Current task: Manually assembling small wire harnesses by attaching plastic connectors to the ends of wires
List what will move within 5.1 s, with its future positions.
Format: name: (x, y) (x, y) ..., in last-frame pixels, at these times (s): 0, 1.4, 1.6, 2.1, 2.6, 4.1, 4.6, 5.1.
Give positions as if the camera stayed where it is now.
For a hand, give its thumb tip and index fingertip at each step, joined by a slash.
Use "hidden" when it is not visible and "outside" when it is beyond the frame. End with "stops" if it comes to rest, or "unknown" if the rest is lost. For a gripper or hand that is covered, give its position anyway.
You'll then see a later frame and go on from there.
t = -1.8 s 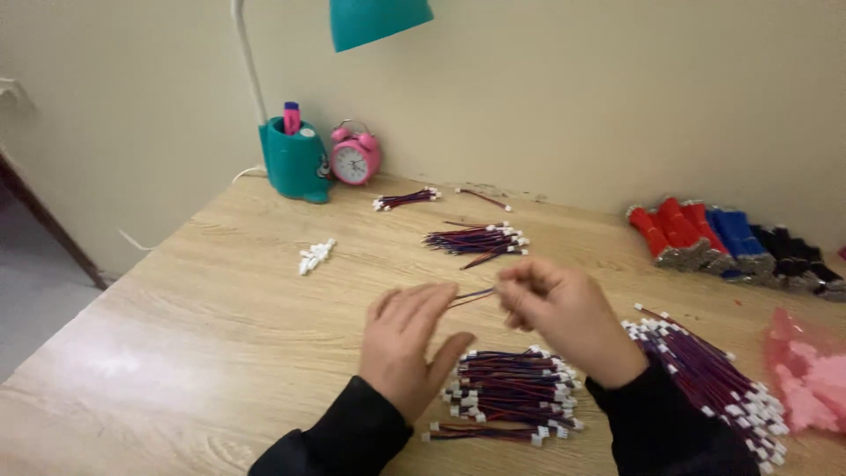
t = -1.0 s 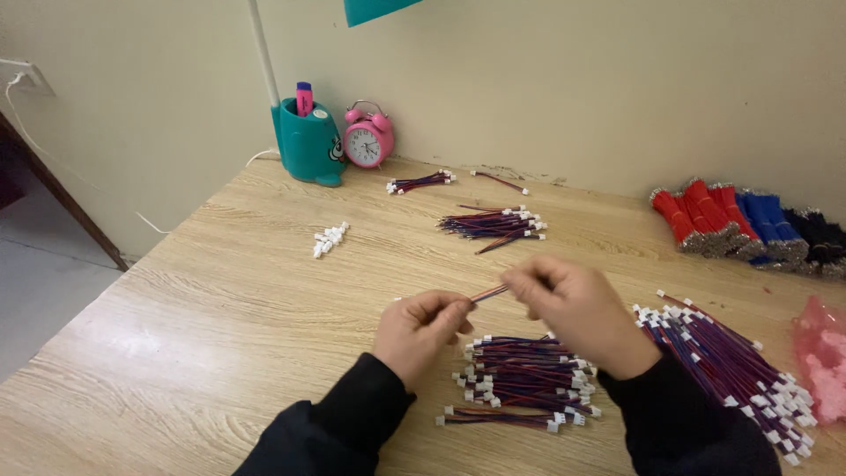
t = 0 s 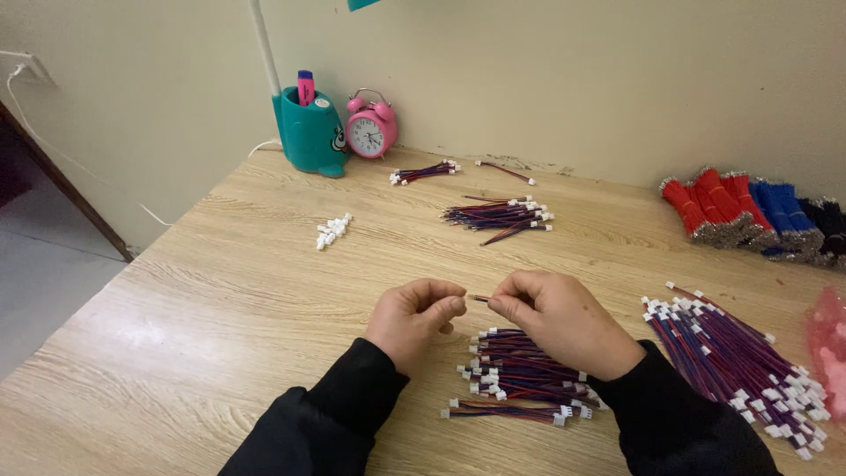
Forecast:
left hand: (463, 302)/(462, 293) (437, 280)/(439, 280) (399, 283)/(405, 275) (460, 299)/(462, 303) (459, 300)/(461, 308) (431, 301)/(424, 285) (446, 290)/(451, 282) (458, 293)/(464, 295)
right hand: (497, 298)/(496, 305) (486, 306)/(487, 311) (492, 309)/(495, 312) (486, 313)/(489, 317) (485, 310)/(486, 319) (485, 313)/(487, 320) (494, 302)/(494, 312) (493, 305)/(492, 312)

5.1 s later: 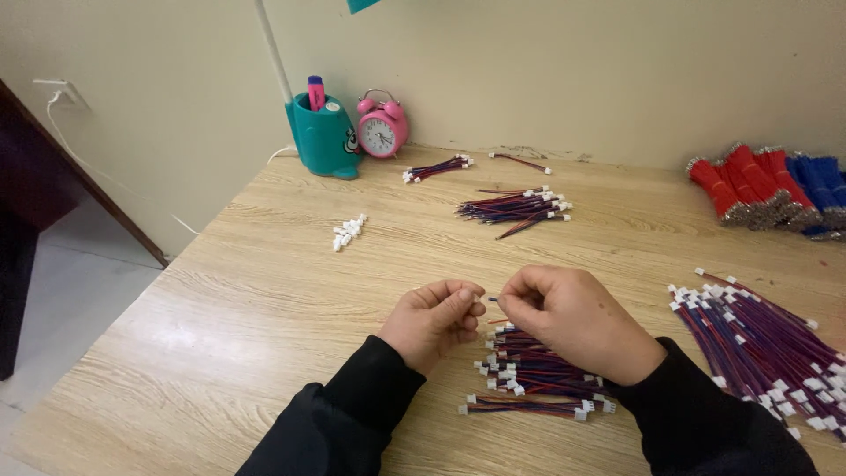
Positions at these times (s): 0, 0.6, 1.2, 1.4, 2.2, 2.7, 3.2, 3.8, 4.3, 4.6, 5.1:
red and blue wire harness: (497, 300) (495, 306) (495, 311) (493, 307) (483, 298) (490, 297) (490, 297) (490, 298) (488, 298) (497, 304) (546, 317)
small white plastic connector: (477, 299) (481, 306) (488, 310) (485, 307) (474, 295) (476, 297) (476, 297) (477, 297) (478, 297) (491, 304) (515, 316)
left hand: (473, 291)/(479, 293) (474, 292)/(482, 297) (477, 300)/(482, 304) (480, 299)/(483, 303) (468, 291)/(476, 287) (469, 291)/(479, 289) (469, 290)/(478, 289) (468, 295)/(478, 290) (471, 295)/(480, 291) (481, 300)/(485, 294) (505, 320)/(509, 318)
right hand: (506, 302)/(507, 310) (501, 306)/(504, 311) (495, 307)/(503, 318) (495, 303)/(499, 314) (485, 306)/(481, 307) (499, 303)/(509, 307) (503, 303)/(509, 308) (502, 299)/(512, 307) (495, 301)/(504, 306) (502, 307)/(509, 303) (567, 203)/(559, 200)

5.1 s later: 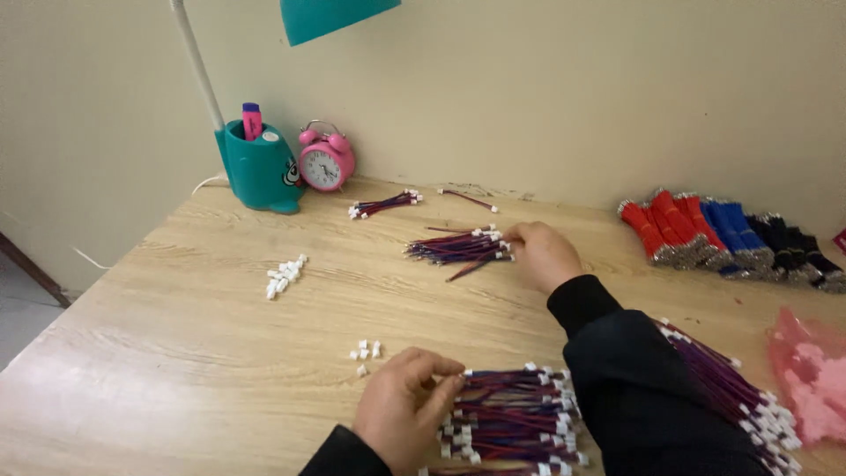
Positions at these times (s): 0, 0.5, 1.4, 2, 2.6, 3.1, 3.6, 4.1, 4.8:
small white plastic connector: (468, 372) (467, 370) (461, 378) (457, 386) (457, 386) (457, 386) (457, 386) hidden hidden
red and blue wire harness: hidden (476, 258) (462, 375) (470, 359) (478, 341) (475, 342) (478, 343) (460, 377) (462, 364)
left hand: (459, 378)/(462, 375) (455, 379)/(461, 373) (460, 382)/(461, 374) (434, 366)/(446, 374) (423, 355)/(432, 359) (427, 355)/(431, 359) (428, 353)/(431, 359) (451, 376)/(449, 389) (444, 364)/(443, 360)
right hand: (515, 243)/(506, 239) (504, 265)/(509, 261) (467, 383)/(464, 375) (507, 356)/(499, 337) (531, 322)/(533, 307) (525, 330)/(523, 305) (524, 336)/(522, 303) (462, 385)/(463, 370) (477, 369)/(472, 371)

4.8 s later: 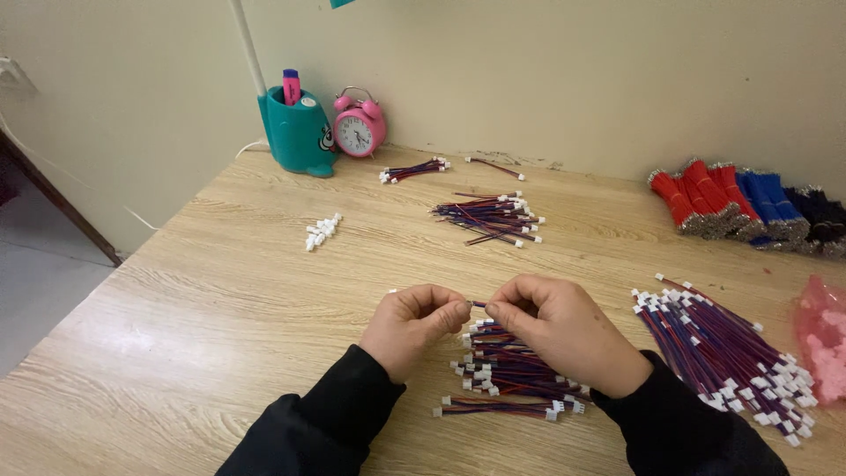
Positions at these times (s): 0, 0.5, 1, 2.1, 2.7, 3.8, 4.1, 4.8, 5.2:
right hand: (497, 306)/(491, 309) (492, 303)/(487, 292) (493, 312)/(490, 316) (491, 313)/(490, 316) (490, 313)/(490, 318) (490, 317)/(491, 322) (490, 315)/(492, 318) (486, 315)/(487, 327) (486, 317)/(489, 331)

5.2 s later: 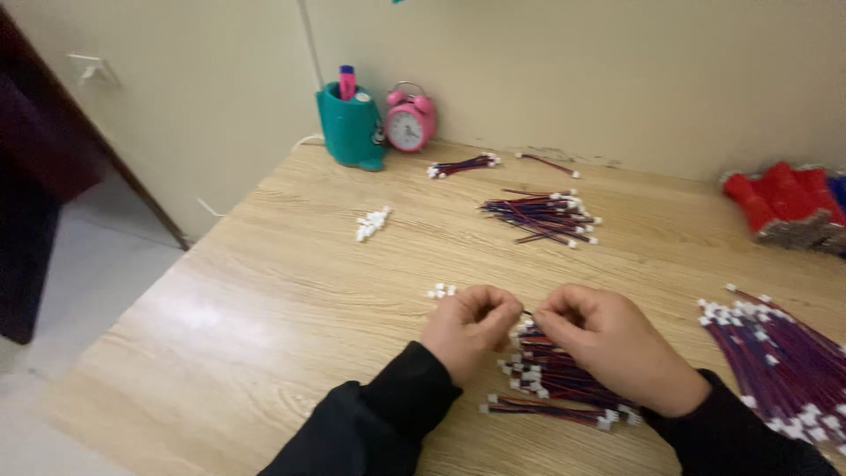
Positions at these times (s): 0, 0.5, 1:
left hand: (516, 308)/(514, 315) (431, 261)/(427, 242) (469, 305)/(474, 291)

